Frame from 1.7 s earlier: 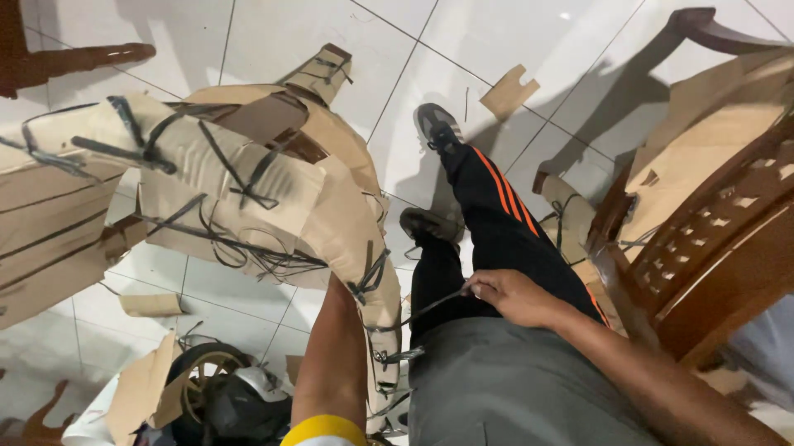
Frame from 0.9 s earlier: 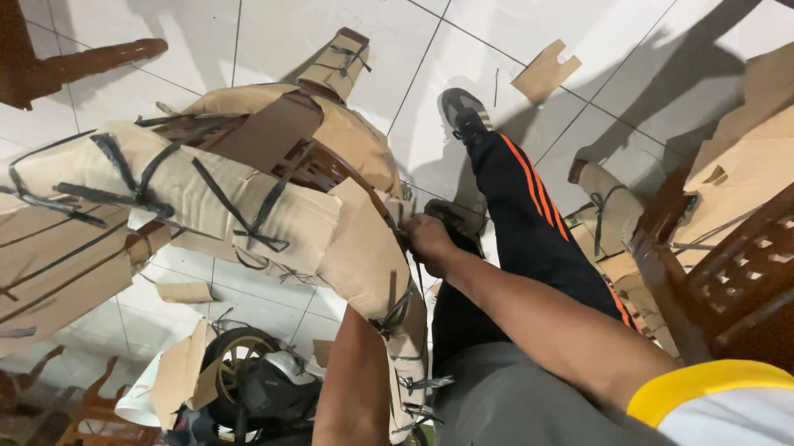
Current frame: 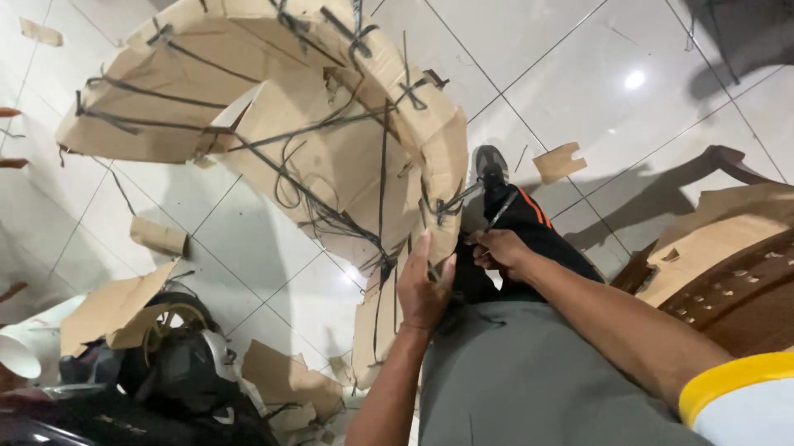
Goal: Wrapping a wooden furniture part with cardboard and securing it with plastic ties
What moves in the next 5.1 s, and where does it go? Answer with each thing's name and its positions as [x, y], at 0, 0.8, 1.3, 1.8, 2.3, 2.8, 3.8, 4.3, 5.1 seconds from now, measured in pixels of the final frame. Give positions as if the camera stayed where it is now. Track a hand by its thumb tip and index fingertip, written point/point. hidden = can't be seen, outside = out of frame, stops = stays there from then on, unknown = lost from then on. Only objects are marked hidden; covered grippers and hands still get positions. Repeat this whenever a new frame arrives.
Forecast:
black plastic tie: [457, 250] [433, 246] [441, 260] [442, 258] [437, 260] [440, 243] [428, 245] [442, 238] [435, 261]
left hand: [451, 255]/[427, 233] [399, 246]/[407, 250] [413, 252]/[420, 254] [446, 258]/[450, 257] [431, 262]/[430, 270] [441, 247]/[433, 254] [436, 264]/[434, 252] [412, 249]/[412, 257] [410, 261]/[419, 271]
right hand: [474, 235]/[470, 243] [486, 247]/[479, 243] [478, 268]/[470, 263] [438, 270]/[454, 268] [454, 256]/[446, 245] [447, 253]/[458, 253] [437, 264]/[434, 256] [473, 246]/[477, 250] [455, 238]/[463, 250]

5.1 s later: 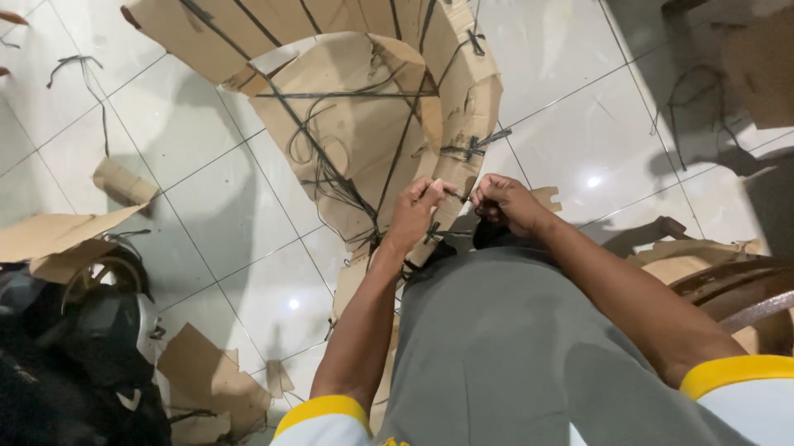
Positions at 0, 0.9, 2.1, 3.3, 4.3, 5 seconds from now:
black plastic tie: [458, 196] [456, 186] [452, 179] [447, 185] [450, 189] [458, 195]
left hand: [441, 183]/[445, 196] [466, 197]/[466, 196] [449, 178]/[449, 179] [451, 197]/[448, 190] [450, 196]/[448, 199] [445, 203]/[442, 193]
right hand: [476, 185]/[481, 197] [466, 183]/[469, 196] [458, 188]/[461, 177] [458, 191]/[457, 192] [460, 191]/[461, 191] [476, 190]/[481, 201]

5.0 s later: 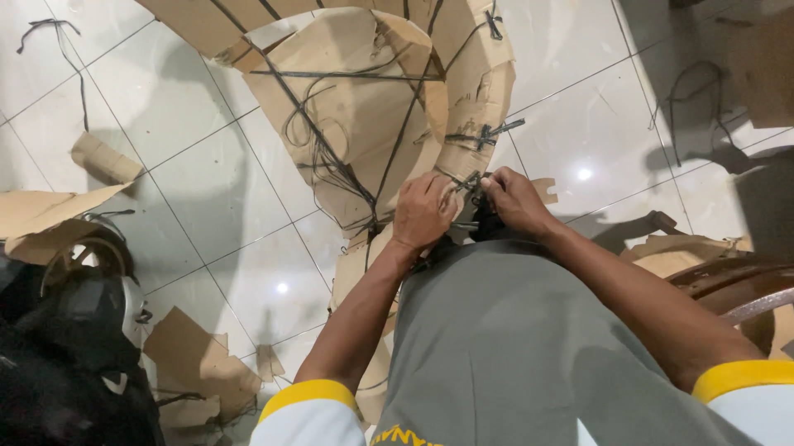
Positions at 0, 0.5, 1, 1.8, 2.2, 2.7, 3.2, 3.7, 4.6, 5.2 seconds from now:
left hand: [452, 192]/[450, 182] [467, 192]/[467, 189] [463, 194]/[464, 188] [461, 193]/[458, 191] [461, 199]/[451, 179] [412, 233]/[415, 234] [393, 251]/[384, 254] [394, 254]/[386, 257] [300, 339]/[305, 339] [311, 344]/[319, 352]
right hand: [484, 179]/[488, 190] [478, 191]/[479, 203] [480, 193]/[484, 202] [479, 195]/[483, 203] [502, 183]/[502, 186] [490, 200]/[475, 169] [538, 191]/[529, 183] [566, 239]/[564, 235] [500, 275]/[500, 269] [484, 277]/[483, 272]

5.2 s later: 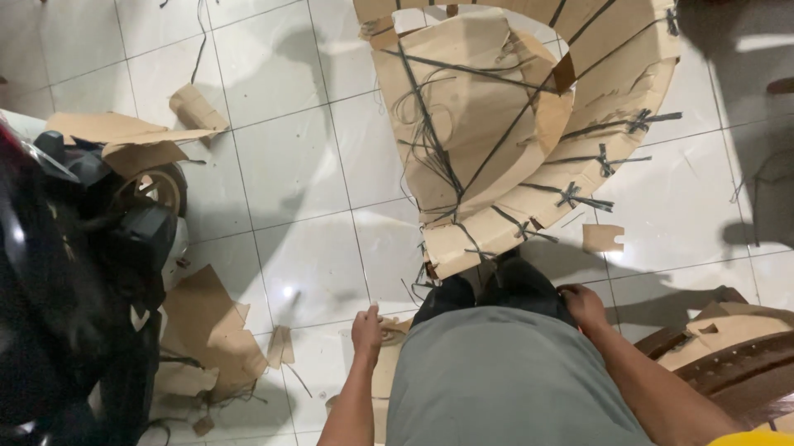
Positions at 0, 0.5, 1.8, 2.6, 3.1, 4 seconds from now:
black plastic tie: hidden hidden hidden [411, 94] outside outside
left hand: [377, 309]/[380, 321] [398, 337]/[402, 338] [250, 255]/[258, 271] [265, 89]/[271, 106] outside outside
right hand: [561, 292]/[557, 289] [546, 285]/[538, 284] [396, 232]/[395, 236] [406, 98]/[422, 101] outside outside

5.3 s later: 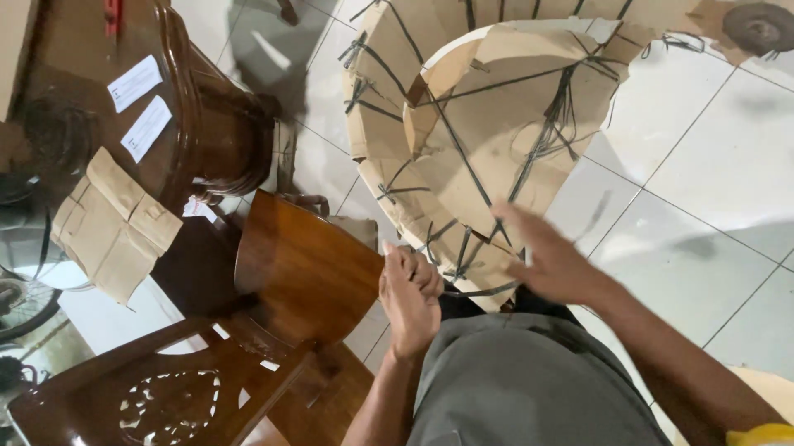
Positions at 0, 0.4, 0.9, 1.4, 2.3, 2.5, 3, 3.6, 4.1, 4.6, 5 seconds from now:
black plastic tie: [474, 292] [435, 235] [470, 112] [426, 175] [380, 144] [388, 146] [383, 130] [367, 140] [362, 133] [363, 139] [367, 142]
left hand: [384, 249]/[403, 281] [342, 187]/[356, 210] [337, 224]/[352, 229] [405, 176]/[419, 182] [338, 157]/[340, 175] [343, 143]/[350, 158] [332, 146]/[341, 153] [369, 142]/[373, 134] [368, 142]/[373, 141] [359, 133]/[359, 141] [366, 136]/[363, 146]
right hand: [501, 258]/[503, 205] [484, 235]/[468, 246] [501, 125]/[500, 123] [441, 151]/[442, 157] [424, 135]/[424, 150] [437, 144]/[434, 156] [427, 139]/[425, 151] [370, 144]/[375, 148] [359, 117]/[358, 114] [370, 144]/[369, 134] [362, 143]/[372, 145]

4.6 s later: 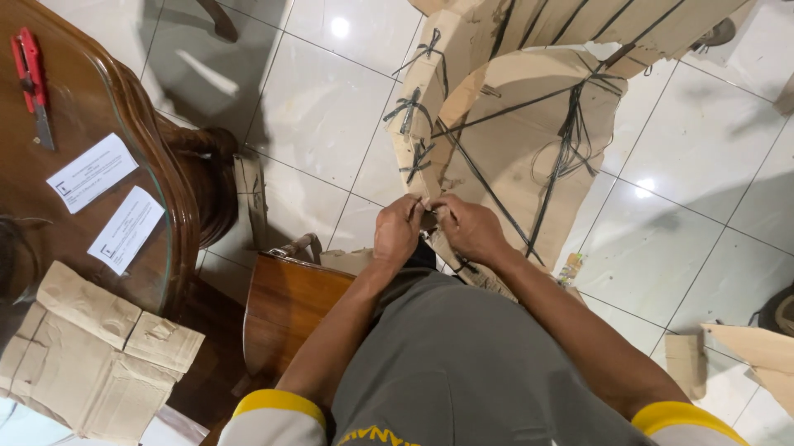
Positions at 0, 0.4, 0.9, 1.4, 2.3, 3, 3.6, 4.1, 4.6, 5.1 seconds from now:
black plastic tie: [428, 211] [422, 207] [417, 204] [421, 213] [431, 219] [425, 213] [432, 212] [429, 216] [425, 209] [416, 197]
left hand: [421, 205]/[419, 212] [418, 200]/[414, 211] [414, 197]/[412, 211] [415, 205]/[412, 195] [427, 229]/[423, 227] [412, 231]/[408, 235] [420, 208]/[426, 212] [427, 218]/[424, 213] [425, 214]/[421, 211] [419, 208]/[411, 188]
right hand: [442, 218]/[433, 204] [423, 213]/[429, 210] [431, 224]/[422, 206] [432, 223]/[431, 222] [431, 214]/[436, 214] [457, 185]/[460, 199] [469, 180]/[467, 194] [437, 192]/[435, 205] [436, 208]/[432, 209] [427, 208]/[423, 201]

